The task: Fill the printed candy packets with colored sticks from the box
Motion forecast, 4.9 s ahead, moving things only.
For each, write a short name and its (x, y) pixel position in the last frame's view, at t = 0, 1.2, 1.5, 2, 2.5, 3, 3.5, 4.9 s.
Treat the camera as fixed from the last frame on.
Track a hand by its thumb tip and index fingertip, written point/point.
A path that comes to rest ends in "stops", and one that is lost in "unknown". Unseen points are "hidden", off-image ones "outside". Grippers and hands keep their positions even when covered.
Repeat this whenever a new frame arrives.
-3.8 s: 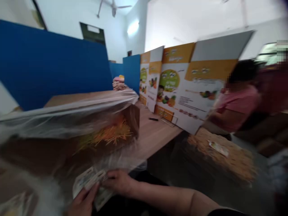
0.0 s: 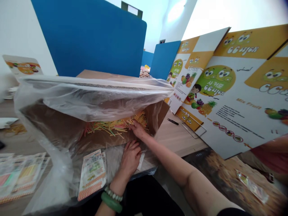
printed candy packet: (140, 161) (125, 150) (126, 153) (120, 148) (120, 155) (122, 162) (117, 155) (99, 163)
bunch of colored candy sticks: hidden hidden (129, 127) (129, 130) (131, 134) (125, 144) hidden hidden
left hand: (139, 151)/(142, 153) (127, 146)/(126, 145) (128, 150)/(128, 148) (123, 143)/(121, 142) (124, 152)/(123, 151) (128, 156)/(125, 155) (115, 148)/(116, 146) (88, 159)/(85, 153)
right hand: (130, 125)/(130, 126) (128, 130)/(127, 130) (128, 126)/(128, 130) (129, 131)/(128, 133) (129, 126)/(129, 127) (124, 136)/(124, 139) (122, 145)/(118, 141) (109, 152)/(109, 156)

